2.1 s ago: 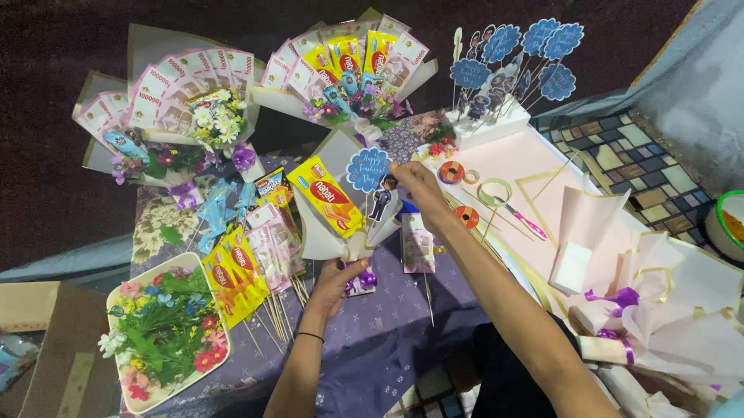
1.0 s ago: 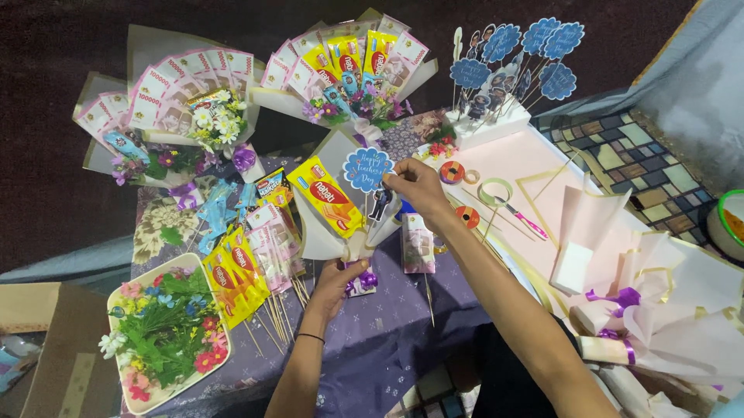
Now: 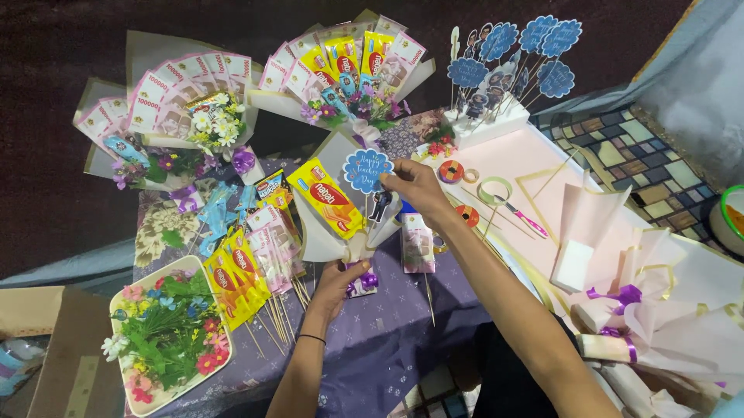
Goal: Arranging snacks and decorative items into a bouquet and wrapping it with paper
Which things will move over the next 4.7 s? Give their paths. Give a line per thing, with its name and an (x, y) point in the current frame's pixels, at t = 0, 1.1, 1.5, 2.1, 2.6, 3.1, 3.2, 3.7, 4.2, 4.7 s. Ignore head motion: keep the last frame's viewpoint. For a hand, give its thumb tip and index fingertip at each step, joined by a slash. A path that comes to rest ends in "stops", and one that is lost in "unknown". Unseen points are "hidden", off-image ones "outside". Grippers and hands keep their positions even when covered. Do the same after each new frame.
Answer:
paper-wrapped snack bouquet with blue Teacher's Day topper: (349, 215) (348, 214) (350, 215) (349, 213) (351, 214) (351, 233) (350, 234) (346, 238) (343, 237) (351, 233)
left hand: (371, 268)/(360, 249) (368, 265)/(358, 247) (370, 266)/(359, 247) (370, 263)/(359, 246) (370, 262)/(361, 253) (367, 261)/(360, 265) (370, 261)/(362, 268) (368, 258)/(358, 268) (362, 265)/(352, 276) (368, 266)/(355, 266)
right hand: (382, 180)/(382, 174) (382, 189)/(387, 190) (383, 187)/(387, 191) (383, 186)/(390, 180) (404, 197)/(404, 186) (412, 209)/(409, 198) (412, 212)/(408, 200) (404, 223)/(400, 215) (388, 244)/(383, 241) (372, 265)/(371, 258)

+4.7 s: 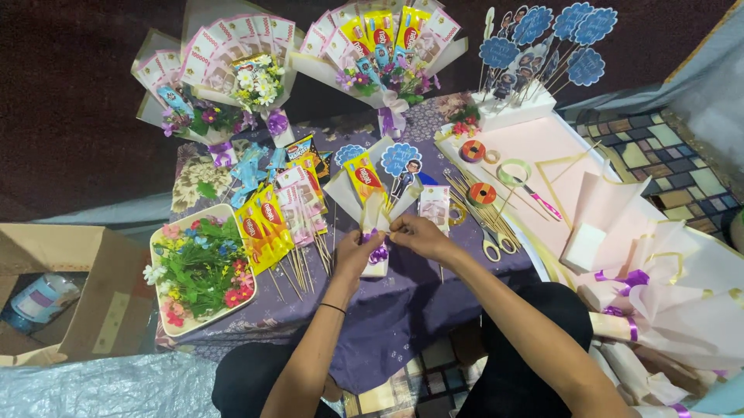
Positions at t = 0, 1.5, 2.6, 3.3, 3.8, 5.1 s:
paper-wrapped snack bouquet with blue Teacher's Day topper: (374, 204) (377, 183) (403, 201) (400, 201) (401, 201) (372, 196)
left hand: (389, 235)/(375, 237) (390, 236)/(371, 212) (405, 246)/(391, 226) (399, 248)/(386, 225) (401, 249)/(388, 224) (382, 223)/(380, 226)
right hand: (392, 237)/(391, 231) (391, 238)/(388, 234) (391, 167)/(390, 152) (390, 164)/(377, 160) (391, 161)/(382, 157) (371, 200)/(364, 198)

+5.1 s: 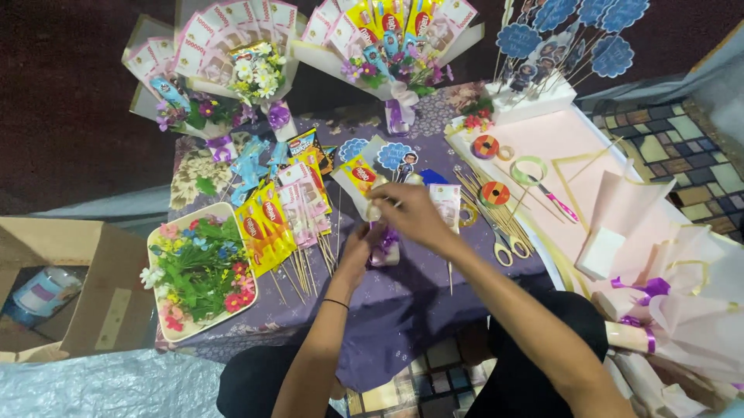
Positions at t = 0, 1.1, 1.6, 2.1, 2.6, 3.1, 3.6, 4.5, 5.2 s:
pink artificial flower sprig with green leaves: (235, 239) (225, 227) (228, 229) (225, 213) (342, 185) (380, 188) (401, 190) (423, 199) (402, 190)
left hand: (388, 223)/(386, 226) (370, 220)/(373, 225) (370, 218)/(374, 225) (368, 226)/(364, 224) (366, 222)/(369, 215) (387, 226)/(386, 223) (396, 236)/(395, 233) (407, 245)/(406, 240) (391, 236)/(394, 230)
right hand: (377, 201)/(369, 199) (255, 238)/(254, 235) (256, 237)/(254, 237) (299, 227)/(287, 222) (393, 215)/(385, 202) (395, 240)/(392, 229) (414, 190)/(411, 185) (413, 187)/(420, 191) (386, 224)/(391, 221)

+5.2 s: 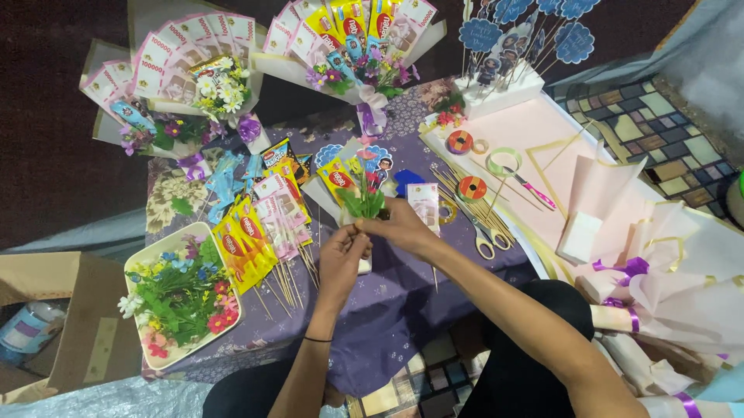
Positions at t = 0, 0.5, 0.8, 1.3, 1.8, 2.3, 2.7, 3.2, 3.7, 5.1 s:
paper-wrapped snack bouquet with blue Teacher's Day topper: (355, 203) (355, 203) (355, 203) (357, 203) (363, 200) (366, 188) (370, 192) (369, 193) (364, 198) (360, 198)
pink artificial flower sprig with green leaves: (366, 190) (373, 188) (400, 169) (404, 168) (413, 167) (416, 161) (425, 152) (380, 177) (373, 189) (373, 192)
left hand: (365, 237)/(368, 230) (368, 236)/(369, 232) (340, 232)/(331, 235) (370, 238)/(349, 238) (374, 238)/(365, 238) (384, 247)/(368, 229) (393, 241)/(376, 229) (385, 231)/(389, 239) (378, 258)/(390, 250) (374, 260)/(383, 258)
right hand: (357, 226)/(362, 221) (364, 226)/(375, 227) (382, 200)/(388, 200) (392, 203)/(399, 198) (395, 194)/(400, 192) (395, 192)/(402, 199) (395, 187)/(405, 194) (383, 215)/(392, 212) (387, 224)/(384, 215) (386, 221)/(386, 221)

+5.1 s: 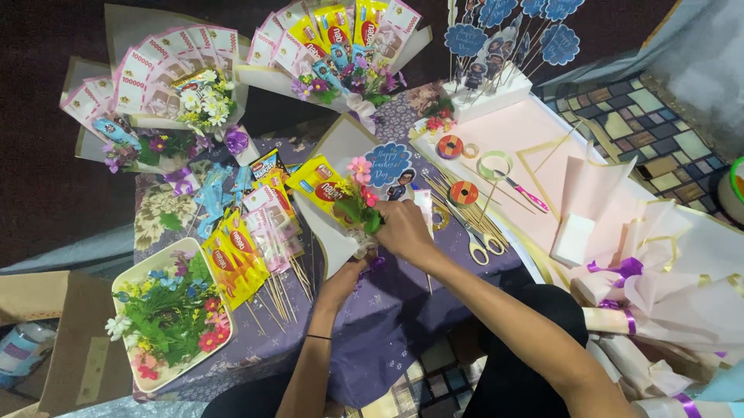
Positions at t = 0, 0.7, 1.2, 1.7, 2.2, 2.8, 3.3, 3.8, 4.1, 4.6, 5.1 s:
pink artificial flower sprig with green leaves: (359, 199) (358, 200) (359, 201) (343, 216) (339, 222) (341, 216) (341, 222) (346, 206) stops
left hand: (365, 266)/(374, 264) (361, 251)/(370, 245) (367, 251)/(373, 248) (365, 257)/(370, 243) (344, 250)/(359, 238) (369, 263)/(369, 258) (358, 260)/(365, 254) (340, 249)/(356, 238) (350, 259)/(350, 251) (340, 257)/(352, 246) (330, 276)/(346, 266)
right hand: (373, 227)/(373, 227) (377, 231)/(373, 227) (376, 233)/(373, 229) (367, 239)/(363, 236) (367, 242)/(368, 239) (368, 241)/(371, 236) (369, 245)/(370, 240) (371, 231)/(375, 226) (372, 238)/(376, 232) (369, 238)/(375, 234) (365, 238)/(372, 232)

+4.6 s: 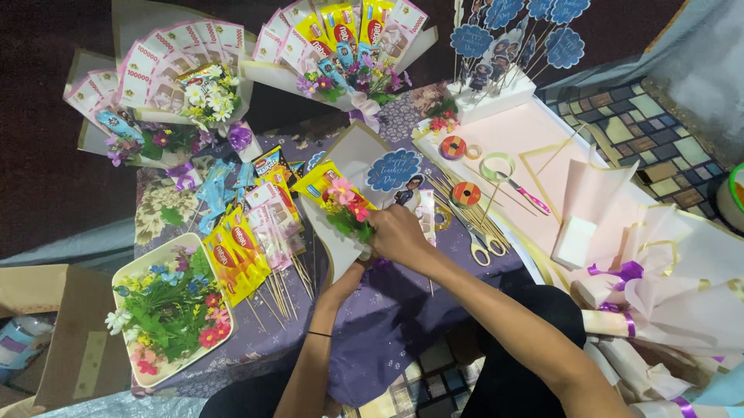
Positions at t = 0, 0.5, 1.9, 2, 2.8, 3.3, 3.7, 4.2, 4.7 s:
pink artificial flower sprig with green leaves: (346, 208) (345, 208) (349, 205) (350, 205) (353, 205) (348, 211) (348, 216) (341, 230) (341, 227)
left hand: (341, 256)/(353, 245) (331, 275)/(346, 265) (329, 286)/(338, 280) (331, 286)/(338, 280) (370, 249)/(357, 241) (382, 249)/(357, 237) (373, 265)/(361, 242) (368, 260)/(360, 243) (360, 257)/(361, 249)

